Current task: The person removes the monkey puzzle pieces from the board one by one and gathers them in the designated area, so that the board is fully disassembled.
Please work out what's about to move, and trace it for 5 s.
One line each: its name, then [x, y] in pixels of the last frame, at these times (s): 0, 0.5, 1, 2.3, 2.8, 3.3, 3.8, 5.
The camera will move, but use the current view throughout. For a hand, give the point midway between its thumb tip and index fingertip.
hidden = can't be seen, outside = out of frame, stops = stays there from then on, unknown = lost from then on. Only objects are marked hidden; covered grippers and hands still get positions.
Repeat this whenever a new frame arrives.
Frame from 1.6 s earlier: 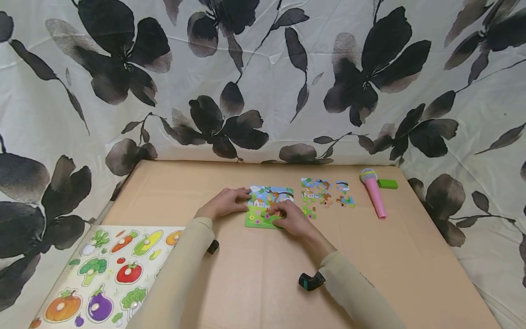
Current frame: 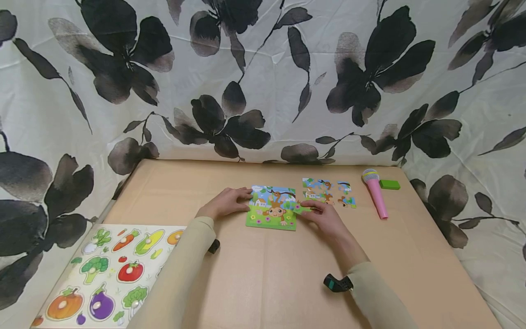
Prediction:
green jigsaw edge piece: [301, 209] [326, 212] [329, 216] stops
right hand: [300, 210] [326, 212] [333, 215] [332, 216] [330, 210] [298, 209] [284, 213] [281, 218]

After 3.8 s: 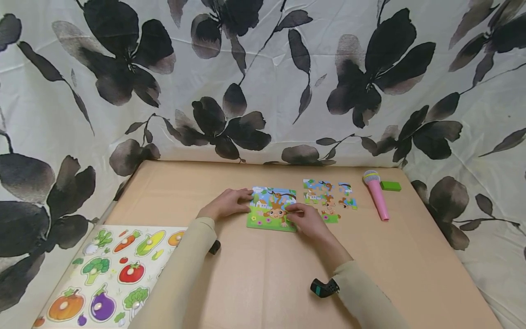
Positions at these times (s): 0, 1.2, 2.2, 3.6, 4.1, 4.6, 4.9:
green jigsaw corner piece: [285, 220] [287, 219] [286, 219] [286, 217] [287, 214] [304, 209] [333, 210]
right hand: [284, 214] [282, 219] [279, 221] [278, 219] [281, 214] [299, 208] [328, 208]

